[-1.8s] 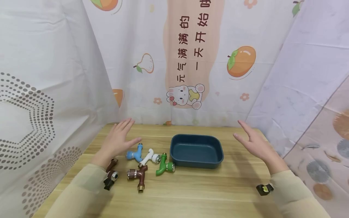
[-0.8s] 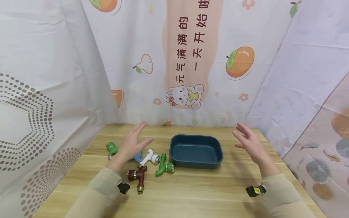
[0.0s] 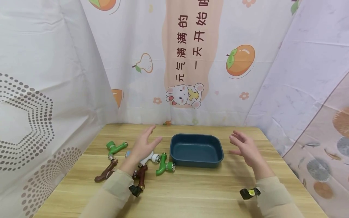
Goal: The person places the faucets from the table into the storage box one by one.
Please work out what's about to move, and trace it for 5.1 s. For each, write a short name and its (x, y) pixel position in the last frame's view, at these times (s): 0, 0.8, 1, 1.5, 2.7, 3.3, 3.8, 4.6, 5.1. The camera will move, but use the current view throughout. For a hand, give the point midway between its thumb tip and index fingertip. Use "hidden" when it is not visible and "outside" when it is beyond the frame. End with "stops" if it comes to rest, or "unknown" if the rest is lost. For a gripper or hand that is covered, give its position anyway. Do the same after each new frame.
left hand: (157, 131) (163, 137) (165, 138) (168, 142) (169, 143) (162, 141) (150, 137) (133, 139) (126, 146)
right hand: (233, 134) (227, 141) (225, 143) (223, 147) (220, 150) stops

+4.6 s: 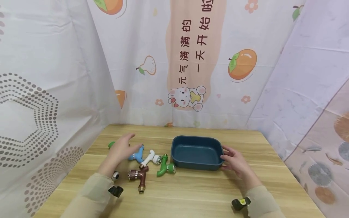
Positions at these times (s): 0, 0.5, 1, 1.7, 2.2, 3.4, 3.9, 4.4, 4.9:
brown faucet: (115, 175) (115, 175) (115, 175) (115, 175) (112, 170) (113, 169) (115, 165) (120, 159) (127, 157)
left hand: (135, 140) (128, 146) (119, 156) (116, 166) (115, 170) (115, 170) (118, 165) (123, 160) (130, 156)

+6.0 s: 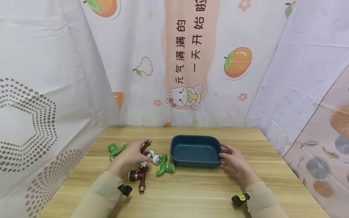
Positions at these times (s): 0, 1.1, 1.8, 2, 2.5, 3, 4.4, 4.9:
brown faucet: (144, 149) (159, 144) (169, 142) (172, 141) (177, 140) (181, 141) (186, 145) (187, 147)
left hand: (149, 150) (164, 144) (173, 143) (176, 142) (183, 143) (186, 143) (190, 147) (191, 148)

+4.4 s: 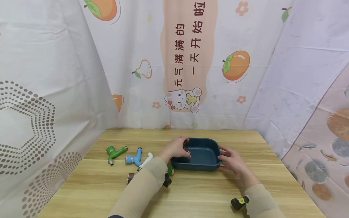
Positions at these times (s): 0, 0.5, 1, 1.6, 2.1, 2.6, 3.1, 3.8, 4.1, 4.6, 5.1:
left hand: (189, 149) (189, 151) (189, 149) (188, 146) (188, 144) (182, 140) (175, 135) (159, 133) (151, 133) (137, 132) (126, 134)

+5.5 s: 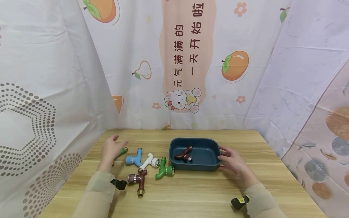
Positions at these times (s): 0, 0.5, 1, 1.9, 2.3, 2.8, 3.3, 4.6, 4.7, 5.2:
green faucet: (120, 153) (120, 153) (120, 153) (120, 153) (114, 154) (115, 153) (114, 153) (116, 146) (116, 145) (119, 142)
left hand: (120, 138) (113, 144) (110, 149) (109, 154) (107, 155) (106, 156) (105, 156) (109, 148) (110, 148) (113, 144)

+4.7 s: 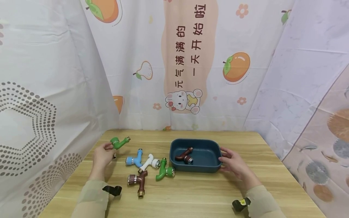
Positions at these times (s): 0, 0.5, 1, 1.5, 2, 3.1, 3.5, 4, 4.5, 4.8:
green faucet: (118, 145) (121, 142) (126, 141) (133, 139) (139, 137) (156, 135) (164, 136) (172, 139) (178, 141) (181, 143)
left hand: (110, 148) (113, 145) (118, 143) (125, 141) (131, 139) (149, 136) (157, 137) (166, 139) (172, 141) (175, 144)

